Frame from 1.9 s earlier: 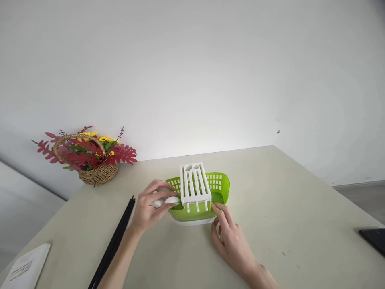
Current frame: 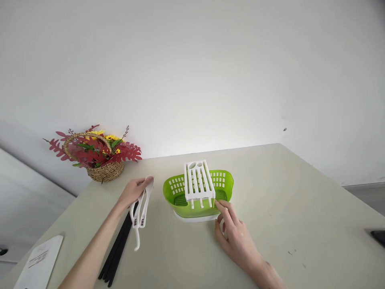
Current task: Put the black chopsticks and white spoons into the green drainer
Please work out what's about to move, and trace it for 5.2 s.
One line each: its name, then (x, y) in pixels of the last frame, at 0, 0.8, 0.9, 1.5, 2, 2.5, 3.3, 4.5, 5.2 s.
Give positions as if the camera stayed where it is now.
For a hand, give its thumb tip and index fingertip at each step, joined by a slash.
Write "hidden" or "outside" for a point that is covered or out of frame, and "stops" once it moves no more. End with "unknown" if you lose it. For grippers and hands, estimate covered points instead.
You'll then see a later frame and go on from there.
three white spoons: hidden (147, 231) (147, 231) (145, 219) stops
green drainer with white rack: (199, 193) (199, 193) (199, 193) (199, 193) (197, 191) (182, 172) (147, 171) (143, 173) (143, 173)
right hand: (222, 223)/(213, 204) (221, 223)/(213, 204) (221, 223)/(213, 204) (221, 223)/(212, 204) (218, 223)/(212, 203) (217, 225)/(208, 204) (217, 228)/(205, 218) (213, 219)/(211, 222) (212, 219)/(212, 220)

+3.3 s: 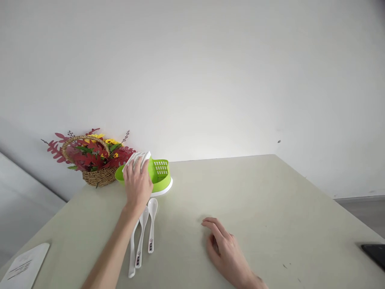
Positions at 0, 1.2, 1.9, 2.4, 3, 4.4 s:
left hand: (148, 172)/(150, 159) (212, 208)/(221, 213) (213, 210)/(222, 214) (212, 213)/(220, 218) stops
right hand: (214, 238)/(202, 228) (210, 229)/(208, 232) (209, 229)/(209, 230) (207, 229)/(205, 231) stops

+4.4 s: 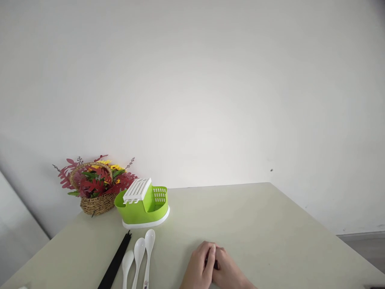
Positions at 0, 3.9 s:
bunch of black chopsticks: (115, 262) (184, 265)
left hand: (215, 246)/(223, 252) outside/(180, 275)
right hand: (209, 267)/(208, 269) (212, 246)/(210, 244)

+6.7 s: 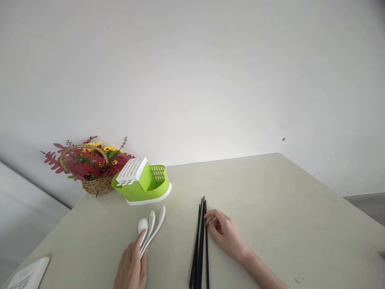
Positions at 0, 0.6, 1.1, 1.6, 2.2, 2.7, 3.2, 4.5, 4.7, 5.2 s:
three white spoons: (148, 233) (176, 222) (232, 231) (232, 228) (230, 233) (232, 248) stops
green drainer with white rack: (142, 183) (142, 183) (142, 183) (142, 183) (142, 183) (142, 183) (147, 180) (218, 176) stops
left hand: (146, 251)/(146, 232) (176, 249)/(177, 224) (223, 266)/(233, 231) (223, 268)/(233, 231) (231, 262)/(231, 235) (174, 200)/(163, 186) (149, 179)/(140, 168) (198, 186)/(203, 178) (187, 194)/(192, 195) (199, 211)/(198, 205)
right hand: (211, 225)/(206, 221) (218, 213)/(216, 208) (244, 196)/(243, 192) (237, 198)/(237, 196) (238, 198)/(237, 196) (239, 198)/(238, 195) (239, 198)/(238, 195) (236, 199)/(235, 197) stops

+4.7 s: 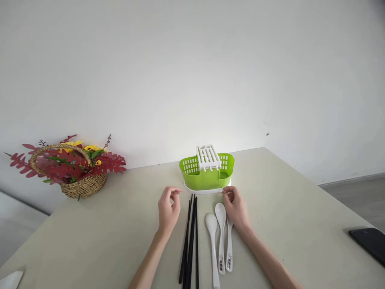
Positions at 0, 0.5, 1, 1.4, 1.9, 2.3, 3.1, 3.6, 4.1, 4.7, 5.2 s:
pair of black chopsticks: hidden (186, 242) (186, 241) (186, 241) (183, 241) (162, 237) (151, 215) (161, 209) (147, 206) (148, 200) (174, 222)
left hand: (177, 193)/(182, 193) (189, 209)/(188, 203) (189, 216)/(191, 204) (187, 214)/(191, 204) (186, 211)/(180, 220) (170, 205)/(166, 209) (169, 201)/(168, 205) (173, 210)/(170, 211) (151, 198)/(155, 205) (138, 195)/(151, 199) (167, 194)/(166, 213)
right hand: (225, 194)/(224, 193) (225, 196)/(224, 194) (224, 195)/(225, 194) (225, 196)/(225, 194) (224, 194)/(225, 194) (224, 196)/(225, 194) (224, 195)/(225, 194) (224, 195)/(225, 194) (224, 196)/(225, 194) (224, 196)/(225, 195) (215, 203)/(216, 204)

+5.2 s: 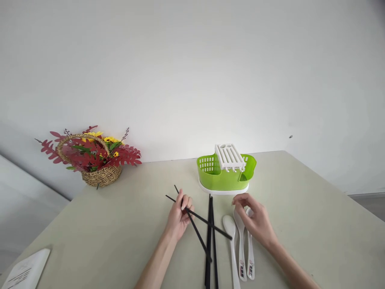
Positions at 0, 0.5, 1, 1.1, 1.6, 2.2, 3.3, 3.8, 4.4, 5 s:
pair of black chopsticks: (192, 218) (195, 222) (201, 216) (201, 216) (201, 214) (206, 206) (203, 204) (201, 198) (203, 195) (182, 176)
left hand: (185, 189)/(182, 208) (190, 193)/(185, 212) (188, 192)/(192, 210) (188, 192)/(192, 210) (188, 191)/(193, 209) (194, 194)/(203, 195) (189, 193)/(197, 193) (187, 192)/(194, 192) (191, 193)/(193, 194) (174, 174)/(173, 177)
right hand: (235, 203)/(235, 204) (225, 219)/(214, 222) (220, 228)/(208, 238) (220, 235)/(208, 234) (221, 231)/(210, 236) (225, 225)/(211, 222) (227, 211)/(222, 227) (232, 201)/(220, 202) (236, 197)/(233, 204) (256, 191)/(252, 184)

